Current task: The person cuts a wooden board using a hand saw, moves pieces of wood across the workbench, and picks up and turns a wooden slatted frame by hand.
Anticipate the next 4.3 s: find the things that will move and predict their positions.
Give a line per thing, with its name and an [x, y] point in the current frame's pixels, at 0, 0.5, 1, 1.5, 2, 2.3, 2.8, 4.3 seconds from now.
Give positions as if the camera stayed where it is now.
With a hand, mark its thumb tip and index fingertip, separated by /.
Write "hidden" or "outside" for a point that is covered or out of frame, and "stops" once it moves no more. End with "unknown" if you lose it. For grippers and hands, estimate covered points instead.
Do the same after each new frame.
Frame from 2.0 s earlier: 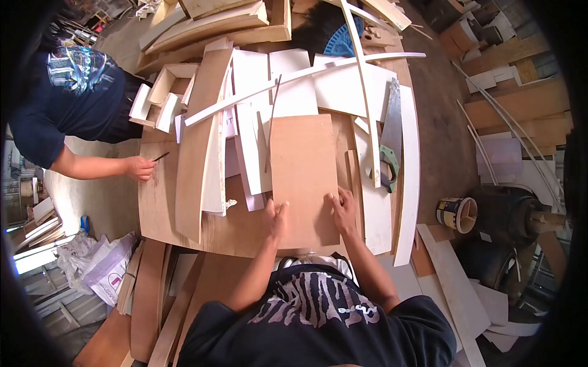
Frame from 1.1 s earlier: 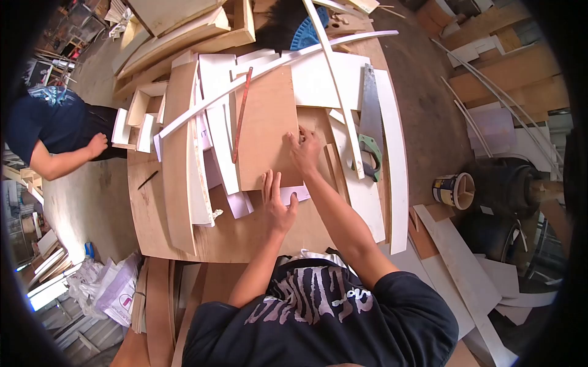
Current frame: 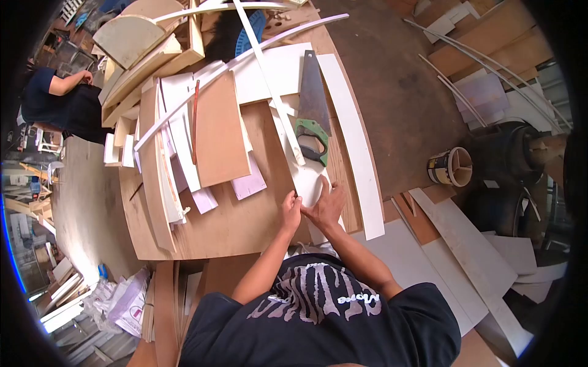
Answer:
white board with a round hole: [306, 172] [274, 183] [255, 185] [248, 184] [257, 167] [259, 172] [257, 174] [293, 182]
hand saw with green handle: [313, 112] [313, 112] [313, 112] [284, 127] [294, 127] [342, 141] [342, 146] [338, 146]
left hand: [299, 196]/[295, 190] [266, 204]/[260, 194] [245, 204]/[236, 197] [261, 205]/[246, 191] [279, 188]/[270, 174] [294, 194]/[287, 180] [267, 204]/[256, 193] [287, 211]/[284, 203]
right hand: [300, 202]/[325, 176] [275, 207]/[294, 183] [260, 208]/[272, 189] [283, 175]/[299, 162] [305, 157]/[311, 154] [351, 176]/[355, 173] [354, 180]/[365, 170] [307, 223]/[319, 212]

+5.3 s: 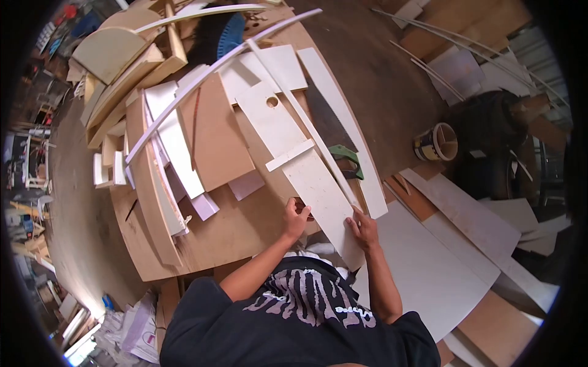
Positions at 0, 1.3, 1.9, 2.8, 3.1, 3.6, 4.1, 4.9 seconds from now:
white board with a round hole: [303, 170] [163, 164] [172, 160] stops
long thin white-edged wood strip: [306, 122] [306, 122] [306, 122] [297, 100] [275, 100] [202, 117] stops
short brown wood slat: [301, 179] [301, 179] [301, 179] [301, 179] [301, 179] [301, 179] [301, 179] [297, 159]
left hand: [309, 206]/[306, 203] [195, 225]/[183, 217] [200, 214]/[189, 208] [307, 192]/[302, 182] [293, 194]/[288, 185] [222, 210]/[215, 201] [236, 217]/[231, 207] [315, 194]/[310, 182]
right hand: [347, 220]/[353, 206] [196, 191]/[199, 176] [230, 195]/[228, 180] [323, 169]/[326, 154] [308, 178]/[311, 160] [215, 172]/[219, 155] [256, 174]/[260, 155] [344, 178]/[343, 166]

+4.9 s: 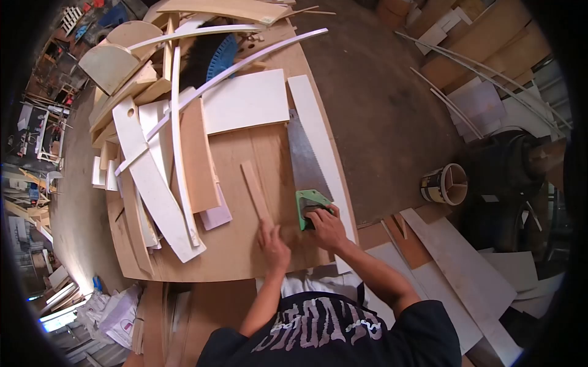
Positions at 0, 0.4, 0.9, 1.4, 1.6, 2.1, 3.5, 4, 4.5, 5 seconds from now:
hand saw with green handle: [308, 174] [321, 180] [347, 171] [364, 136] [375, 142] [385, 143] [393, 151] [386, 145] [382, 135] [393, 143]
long plank with one white face: [325, 165] [325, 165] [323, 170] [323, 158] [306, 159] [321, 192] [353, 181] [328, 161] [323, 157] [333, 161]
short brown wood slat: [259, 204] [227, 199] stops
left hand: [280, 238]/[277, 225] [329, 243]/[320, 224] [350, 244]/[337, 220] [350, 219]/[333, 193] [315, 219]/[306, 189] [281, 231]/[290, 207] [319, 207]/[323, 180] [292, 178]/[295, 155] [286, 181]/[289, 153] [345, 176]/[332, 142]
right hand: [309, 229]/[309, 216] [328, 212]/[333, 207] [356, 216]/[360, 216] [379, 167]/[383, 168] [382, 162]/[387, 163] [393, 175]/[398, 174] [397, 188]/[405, 188] [392, 179]/[399, 178] [394, 168]/[399, 168] [407, 171]/[410, 173]

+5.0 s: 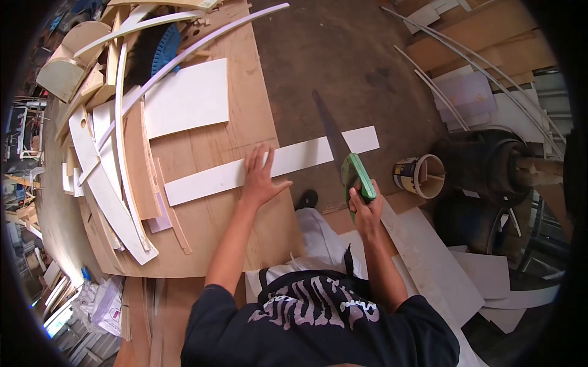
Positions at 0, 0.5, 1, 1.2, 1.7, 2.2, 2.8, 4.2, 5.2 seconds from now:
hand saw with green handle: [341, 151] [369, 157] [363, 148] [354, 141] [347, 136] [345, 133] [347, 130] [343, 129] [340, 126]
long plank with one white face: [276, 162] [282, 164] [290, 159] [289, 160] [280, 164] stops
left hand: [286, 182]/[270, 146] [290, 175]/[283, 148] [296, 144]/[290, 143] [300, 144]/[297, 147] [299, 144]/[295, 151] [299, 143]/[294, 152] [300, 143]/[296, 150] [278, 144]/[258, 129] [273, 150]/[257, 130]
right hand: [352, 189]/[356, 190] [382, 193]/[381, 197] [377, 179]/[377, 184] [369, 173]/[370, 181] [361, 159]/[360, 171] [362, 152]/[361, 168] [367, 143]/[368, 160] [357, 144]/[356, 161] [354, 137]/[355, 155]

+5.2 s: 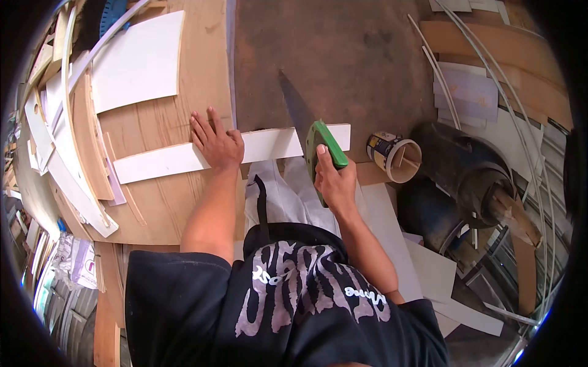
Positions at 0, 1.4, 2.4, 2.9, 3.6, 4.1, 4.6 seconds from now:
hand saw with green handle: [306, 127] [321, 110] [315, 104] [321, 115] [328, 128] [313, 138] [299, 138]
long plank with one white face: [231, 150] [227, 150] [227, 153] [228, 159] [231, 166] [222, 157] [221, 148]
left hand: [226, 130]/[209, 106] [230, 127]/[210, 109] [243, 167]/[237, 138] [239, 160]/[239, 153] [251, 174]/[237, 150] [239, 153]/[222, 133] [264, 144]/[256, 116]
right hand: [320, 148]/[316, 167] [310, 151]/[320, 145] [311, 150]/[318, 132] [319, 164]/[326, 151] [314, 170]/[323, 162] [307, 176]/[315, 171] [311, 169]/[306, 169]

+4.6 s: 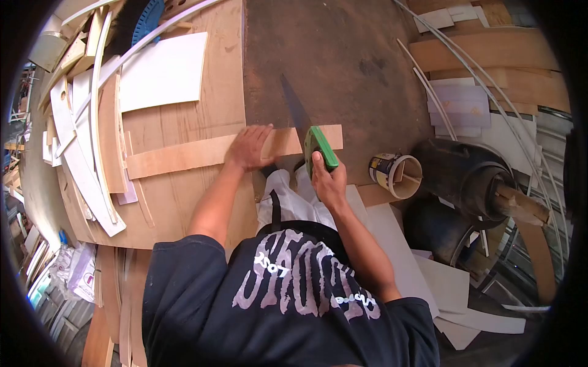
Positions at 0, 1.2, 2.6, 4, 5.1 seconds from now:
hand saw with green handle: [304, 128] [293, 112] [296, 118] stops
left hand: [273, 147]/[267, 121] [272, 159]/[269, 128] stops
right hand: [315, 153]/[311, 158] [312, 118]/[315, 138] [317, 118]/[323, 138] [313, 116]/[315, 134] [311, 121]/[320, 141]

